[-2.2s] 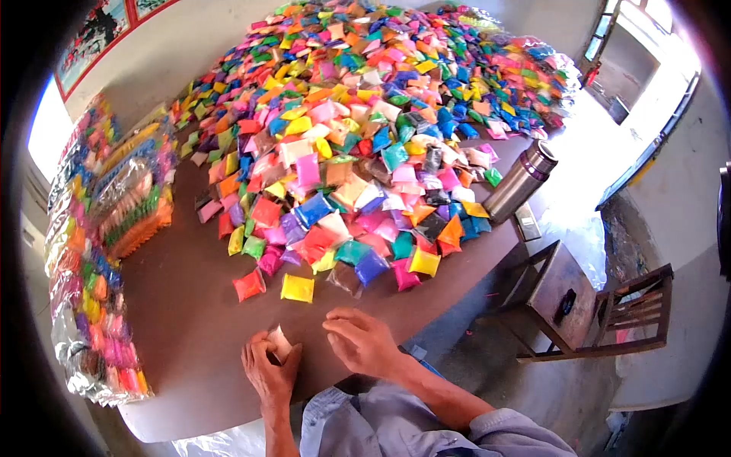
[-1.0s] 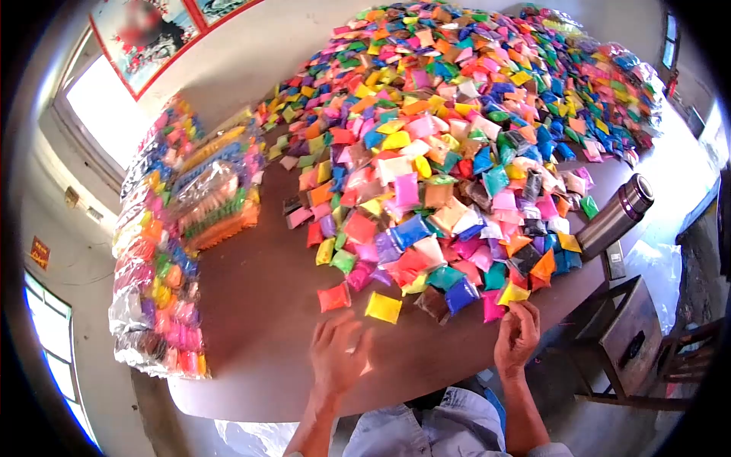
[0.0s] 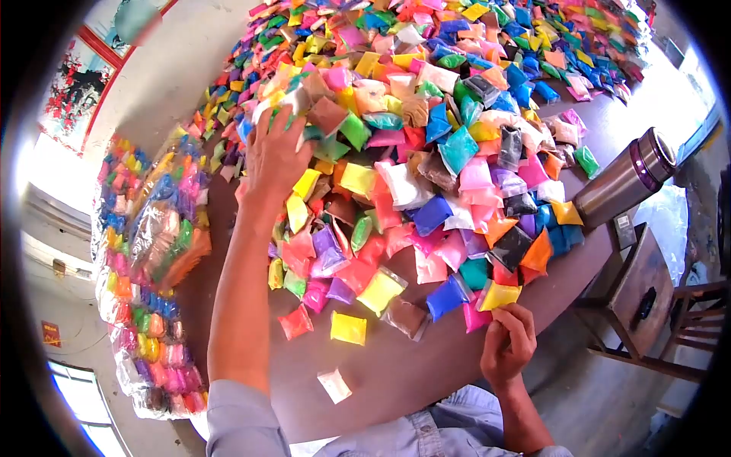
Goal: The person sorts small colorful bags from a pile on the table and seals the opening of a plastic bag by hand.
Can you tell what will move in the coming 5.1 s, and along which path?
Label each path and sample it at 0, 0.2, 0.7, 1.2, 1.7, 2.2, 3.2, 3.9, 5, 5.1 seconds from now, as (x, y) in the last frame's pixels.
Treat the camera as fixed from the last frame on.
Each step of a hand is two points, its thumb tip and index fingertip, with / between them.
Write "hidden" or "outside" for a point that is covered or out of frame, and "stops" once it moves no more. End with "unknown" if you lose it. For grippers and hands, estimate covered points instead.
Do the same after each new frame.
heap of colorful clay packets: (405, 154) (397, 150) (385, 140) (395, 147) (397, 139) (416, 128) (421, 124) (428, 120) (432, 133) (428, 132)
left hand: (303, 144)/(298, 118) (284, 177)/(272, 152) (365, 234)/(357, 198) (297, 160)/(286, 136) (307, 218)/(297, 194) (458, 165)/(473, 123) (422, 195)/(417, 139) (471, 144)/(473, 118) (362, 249)/(363, 230) (355, 262)/(356, 243)

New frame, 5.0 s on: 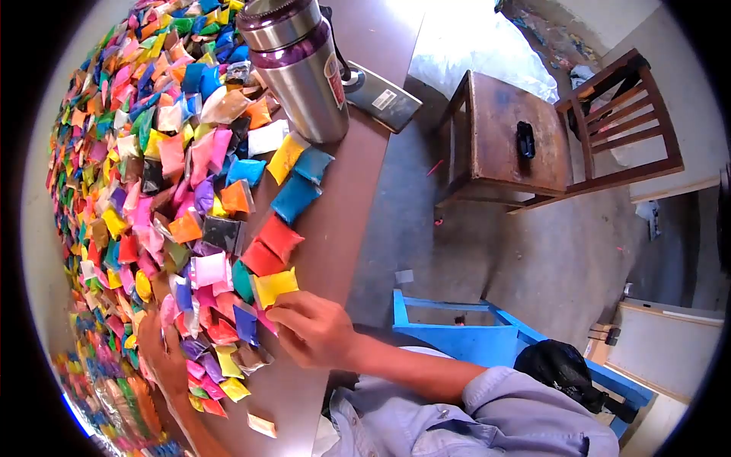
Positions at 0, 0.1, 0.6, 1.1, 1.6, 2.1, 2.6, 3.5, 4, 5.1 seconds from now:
heap of colorful clay packets: (166, 189) (163, 191) (158, 211) (145, 233) (133, 257) (128, 257) (121, 258) (113, 256) (145, 180) (159, 114)
left hand: (167, 329)/(160, 315) (175, 339)/(166, 325) (212, 360)/(199, 347) (164, 296)/(144, 286) (200, 370)/(180, 356) (145, 369)/(136, 365) (143, 313)/(128, 307) (122, 315)/(103, 320) (108, 246)/(92, 242) (126, 226)/(99, 217)
right hand: (284, 325)/(274, 315) (284, 324)/(274, 314) (277, 325)/(274, 318) (280, 317)/(273, 313) (275, 318)/(268, 315) (276, 317)/(268, 314) (279, 315)/(272, 311) (271, 315)/(271, 305) (294, 317)/(287, 312) (339, 2)/(333, 0)

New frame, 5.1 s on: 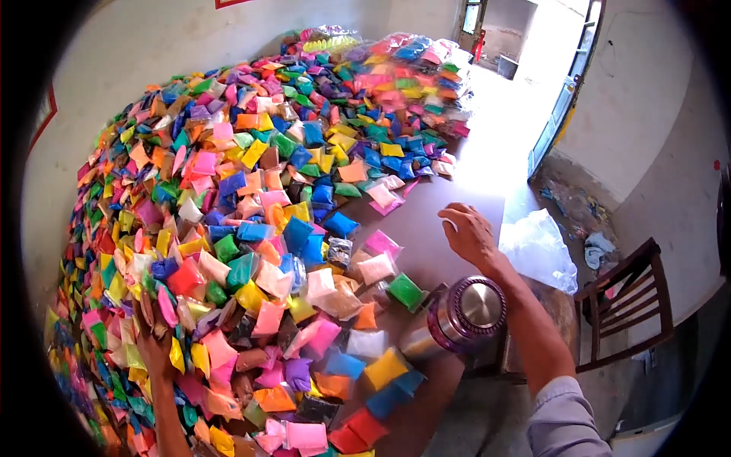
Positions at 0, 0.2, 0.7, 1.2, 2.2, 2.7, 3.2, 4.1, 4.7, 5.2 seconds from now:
thin pink plastic tool: hidden (409, 187) (418, 191) (458, 220) (543, 288) (391, 446) (376, 440) (369, 437) stops
heap of colorful clay packets: (234, 234) (228, 240) (227, 247) (234, 263) (221, 295) (216, 308) (227, 301) (223, 292) stops
left hand: (164, 324)/(136, 297) (161, 327)/(139, 298) (165, 327)/(141, 301) (192, 291)/(172, 260) (157, 390)/(150, 380) (176, 456)/(158, 442) (174, 398)/(170, 392) (176, 404)/(173, 399) (167, 396)/(163, 394) (154, 426)/(159, 425)
right hand: (449, 220)/(444, 214) (426, 206)/(416, 195) (424, 212)/(416, 205) (450, 241)/(449, 240) (554, 267)/(554, 257) (401, 441)/(401, 437) (387, 437)/(385, 435) (379, 433)/(380, 434) stops

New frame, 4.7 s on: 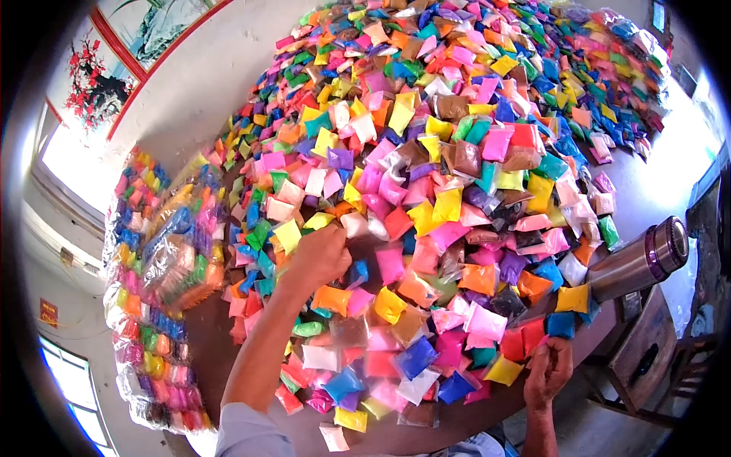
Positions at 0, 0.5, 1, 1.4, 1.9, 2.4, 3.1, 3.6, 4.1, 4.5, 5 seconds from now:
pink plastic clay knife: hidden (346, 246) (340, 327) (365, 384) (388, 454) (256, 423) (273, 419) stops
left hand: (342, 247)/(337, 244) (336, 263)/(338, 265) (327, 348)/(330, 346) (351, 400)/(353, 398) outside (257, 431)/(261, 429) (271, 426)/(271, 427) (270, 427)/(270, 427) (271, 425)/(270, 425) (270, 426)/(270, 425) (276, 424)/(273, 422)
right hand: (543, 347)/(544, 348) (546, 344)/(548, 345) (571, 270)/(563, 275) (426, 369)/(419, 358) (411, 422)/(402, 429) (529, 405)/(536, 389) (339, 456)/(324, 447) outside/(320, 448) outside/(323, 446) outside/(325, 449) outside/(333, 453)

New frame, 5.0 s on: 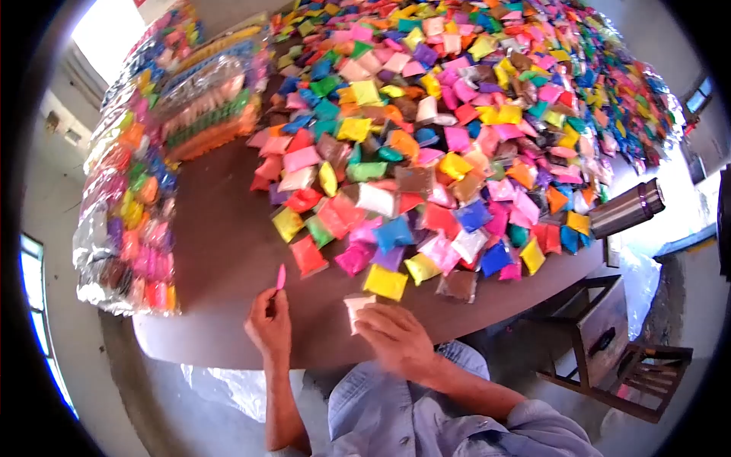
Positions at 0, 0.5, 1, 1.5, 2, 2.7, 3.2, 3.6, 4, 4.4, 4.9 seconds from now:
pale peach clay packet: (360, 312) (362, 323) (361, 327) (363, 324) (363, 322) (363, 326) (362, 325) (362, 328) (362, 329) (357, 330) (355, 331)
pink plastic clay knife: (280, 281) (347, 326) (338, 315) (357, 330) (358, 328) (352, 331) (371, 325) (356, 329) (333, 320) (352, 338) (356, 341)
left hand: (279, 293)/(274, 291) (336, 336)/(335, 334) (330, 324)/(326, 326) (349, 340)/(344, 344) (344, 336)/(341, 336) (344, 337)/(342, 337) (349, 334)/(346, 333) (348, 334)/(346, 335) (325, 332)/(321, 334) (346, 353)/(340, 355) (352, 356)/(348, 359)
right hand: (373, 339)/(362, 325) (382, 346)/(368, 338) (383, 348)/(370, 342) (380, 349)/(369, 341) (381, 345)/(368, 337) (387, 347)/(370, 338) (386, 351)/(370, 342) (381, 351)/(370, 345) (377, 348)/(367, 340) (373, 336)/(366, 323) (368, 332)/(367, 324)

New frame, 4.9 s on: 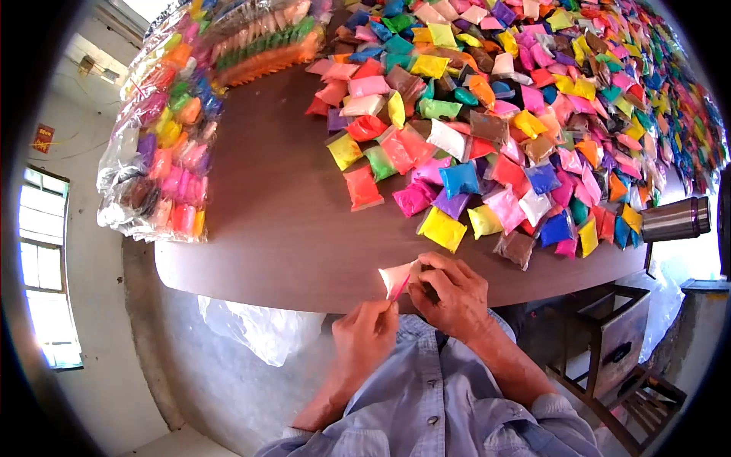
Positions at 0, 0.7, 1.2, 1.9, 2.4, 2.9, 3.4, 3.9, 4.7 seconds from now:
pale peach clay packet: (400, 279) (498, 255) (571, 245) (424, 274) (414, 274) (418, 274) (421, 268) (421, 273) (418, 260)
pink plastic clay knife: (400, 290) (381, 253) (441, 271) (307, 242) (305, 254) stops
left hand: (393, 307)/(387, 309) (372, 267)/(370, 266) (436, 284)/(435, 280) (299, 254)/(297, 252) (411, 280)/(404, 262) (418, 276)/(414, 268) (409, 265)/(412, 265) (408, 261)/(414, 266) (409, 256)/(412, 262)
right hand: (416, 282)/(418, 272) (494, 271)/(509, 252) (574, 261)/(573, 244) (429, 291)/(438, 268) (424, 287)/(419, 259) (427, 277)/(429, 266) (421, 277)/(426, 263) (422, 273)/(425, 269) (431, 264)/(438, 253)

